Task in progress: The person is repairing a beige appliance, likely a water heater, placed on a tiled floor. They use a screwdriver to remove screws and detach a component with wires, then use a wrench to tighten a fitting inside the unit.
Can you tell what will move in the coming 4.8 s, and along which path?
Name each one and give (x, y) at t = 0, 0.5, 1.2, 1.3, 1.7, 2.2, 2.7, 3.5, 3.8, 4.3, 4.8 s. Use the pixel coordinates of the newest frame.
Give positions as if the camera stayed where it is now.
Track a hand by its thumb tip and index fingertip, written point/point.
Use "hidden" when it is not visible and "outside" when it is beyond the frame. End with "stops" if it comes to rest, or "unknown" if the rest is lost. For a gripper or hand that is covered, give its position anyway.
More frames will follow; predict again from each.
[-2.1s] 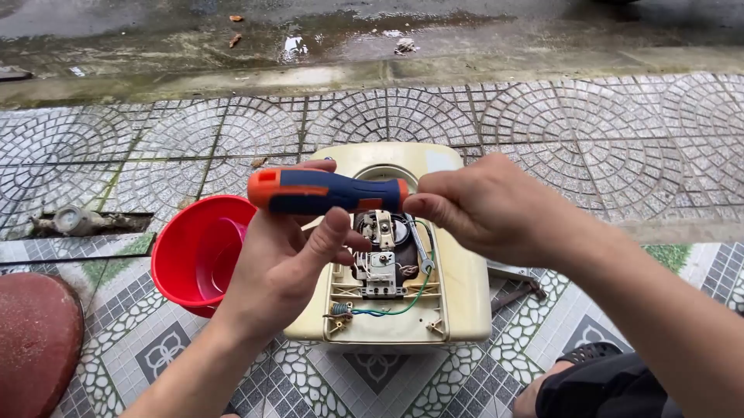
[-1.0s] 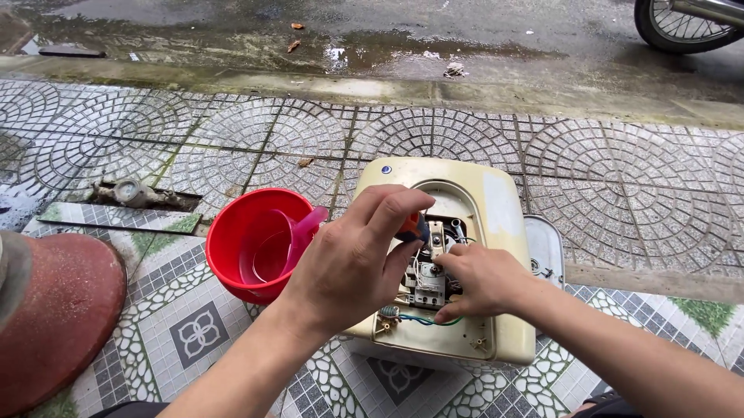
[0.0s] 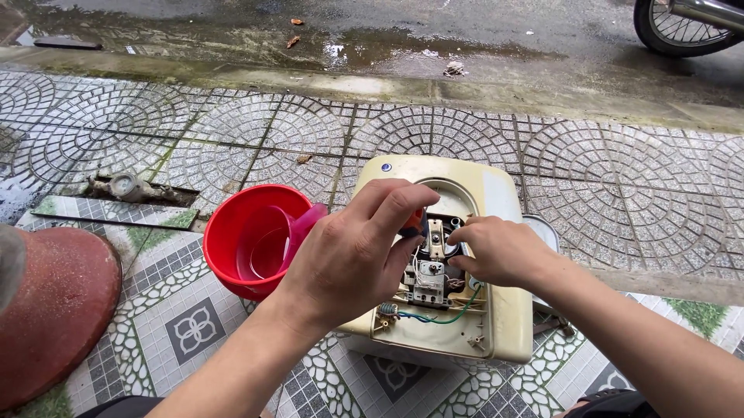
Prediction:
orange and blue screwdriver: (416, 223) (415, 228) (408, 229) (410, 230) (412, 234) (422, 233) (420, 236) (450, 224) (459, 223) (445, 245) (432, 239)
green wire with black sleeve: (467, 308) (465, 311) (485, 313) (488, 310) (497, 323) (476, 376) (455, 358) (493, 361) stops
left hand: (405, 238)/(429, 198) (409, 242)/(428, 203) (397, 241)/(418, 205) (404, 238)/(421, 206) (404, 244)/(427, 208) (416, 248)/(437, 213) (411, 247)/(435, 212) (447, 244)/(426, 200) (441, 248)/(429, 208) (443, 266)/(444, 228) (434, 261)/(429, 224)
right hand: (450, 262)/(448, 242) (456, 276)/(456, 267) (470, 259)/(486, 256) (480, 259)/(487, 253) (508, 267)/(498, 267) (499, 352)/(503, 340) (465, 398)/(472, 393) (455, 246)/(452, 211) (473, 226)/(470, 201) (468, 253)/(463, 232) (447, 250)/(455, 226)

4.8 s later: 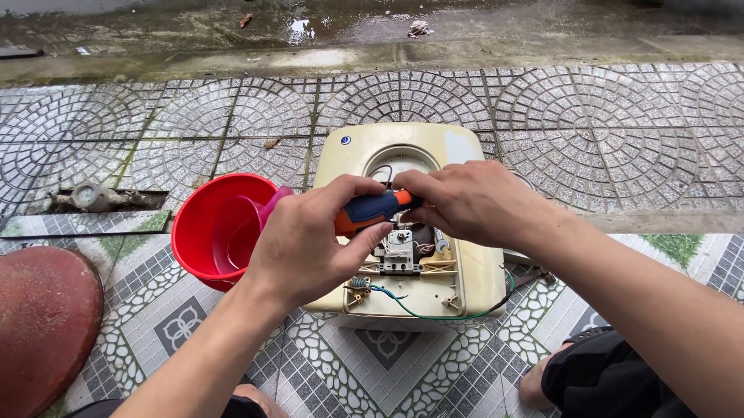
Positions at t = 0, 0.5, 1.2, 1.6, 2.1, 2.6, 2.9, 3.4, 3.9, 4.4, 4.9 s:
orange and blue screwdriver: (386, 207) (374, 218) (359, 248) (344, 243) (300, 193) (295, 199) (299, 202) (337, 231) (339, 239) (315, 238) (314, 213)
left hand: (386, 229)/(376, 191) (367, 230)/(355, 204) (355, 256)/(341, 233) (341, 249)/(327, 226) (287, 194)/(259, 164) (278, 204)/(262, 169) (286, 209)/(266, 175) (341, 245)/(333, 213) (310, 262)/(317, 236) (289, 257)/(296, 239) (290, 218)/(304, 206)
right hand: (407, 216)/(413, 191) (430, 228)/(433, 230) (397, 277)/(402, 227) (407, 275)/(398, 225) (410, 261)/(413, 219) (415, 282)/(418, 250) (400, 235)/(409, 223) (393, 218)/(394, 214) (402, 234)/(394, 219) (425, 295)/(399, 254) (436, 237)/(412, 211)

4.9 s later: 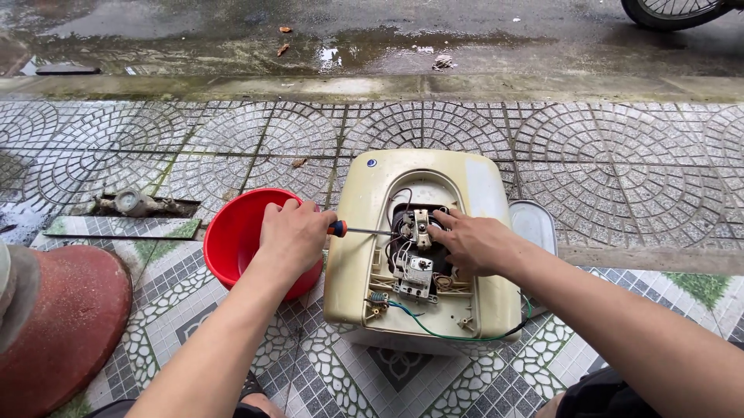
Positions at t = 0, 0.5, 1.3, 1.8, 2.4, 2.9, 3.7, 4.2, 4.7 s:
orange and blue screwdriver: (338, 229) (348, 232) (355, 235) (345, 240) (345, 241) (344, 247) (322, 246) (321, 258) (325, 269)
left hand: (316, 232)/(330, 222) (322, 237)/(345, 225) (349, 242)/(349, 228) (342, 247)/(340, 236) (339, 250)/(336, 237) (343, 257)/(336, 247) (308, 256)/(318, 242) (301, 258)/(302, 262) (299, 275)/(300, 275)
right hand: (453, 260)/(431, 233) (437, 241)/(428, 227) (438, 255)/(423, 229) (439, 252)/(419, 222) (441, 248)/(420, 222) (439, 248)/(418, 220) (411, 237)/(410, 232) (404, 216)/(399, 224) (414, 224)/(403, 218)

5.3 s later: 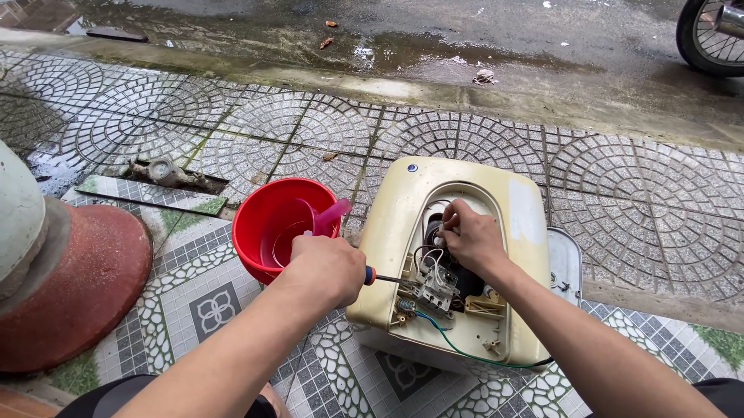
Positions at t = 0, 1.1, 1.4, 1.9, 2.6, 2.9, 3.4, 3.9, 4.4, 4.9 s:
orange and blue screwdriver: (370, 275) (378, 276) (382, 275) (390, 275) (369, 251) (387, 202) (455, 235) (450, 239) (441, 235) (451, 248)
metal thermostat with wires: (436, 290) (436, 290) (436, 290) (436, 290) (476, 253) (515, 280) (527, 284) (518, 285) (513, 281) (518, 294)
left hand: (341, 278)/(343, 274) (355, 268)/(352, 269) (358, 266)/(356, 271) (363, 268)/(362, 273) (358, 264)/(345, 256) (403, 239)/(388, 235) (495, 250)/(480, 277) (495, 266)/(471, 283) (488, 264)/(465, 280) (491, 281)/(469, 296)
right hand: (441, 235)/(443, 220) (439, 232)/(447, 222) (440, 234)/(445, 228) (425, 259)/(424, 231) (463, 294)/(479, 242) (500, 310)/(506, 248) (513, 323)/(516, 242) (506, 314)/(500, 241) (508, 319)/(497, 233) (507, 328)/(510, 244)

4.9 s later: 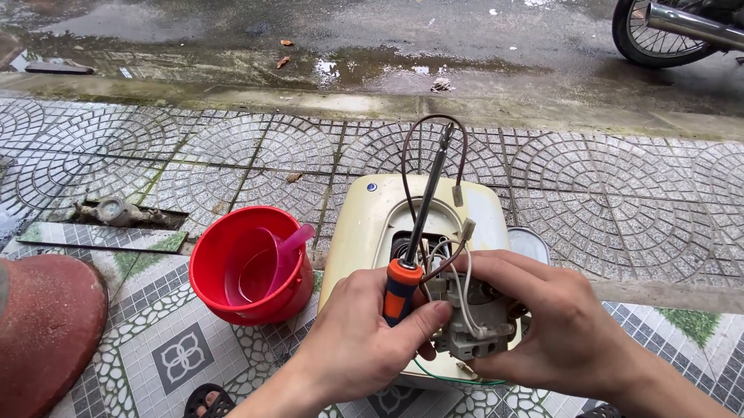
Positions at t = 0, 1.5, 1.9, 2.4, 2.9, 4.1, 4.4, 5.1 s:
orange and blue screwdriver: (403, 276) (393, 268) (394, 265) (398, 263) (361, 256) (272, 206) (230, 191) (361, 232)
metal thermostat with wires: (474, 318) (474, 311) (475, 312) (482, 311) (522, 296) (475, 347) (484, 342) (552, 247)
left hand: (446, 308)/(426, 325) (444, 295)/(427, 313) (444, 296)/(425, 318) (448, 295)/(429, 320) (415, 283)/(393, 302) (314, 190)/(314, 206) (270, 168)/(266, 191) (386, 271)/(380, 228)
right hand: (470, 352)/(461, 266) (470, 355)/(461, 257) (470, 359)/(462, 256) (473, 359)/(469, 255) (517, 331)/(512, 241) (496, 362)/(443, 303) (492, 367)/(449, 296) (574, 237)/(520, 220)

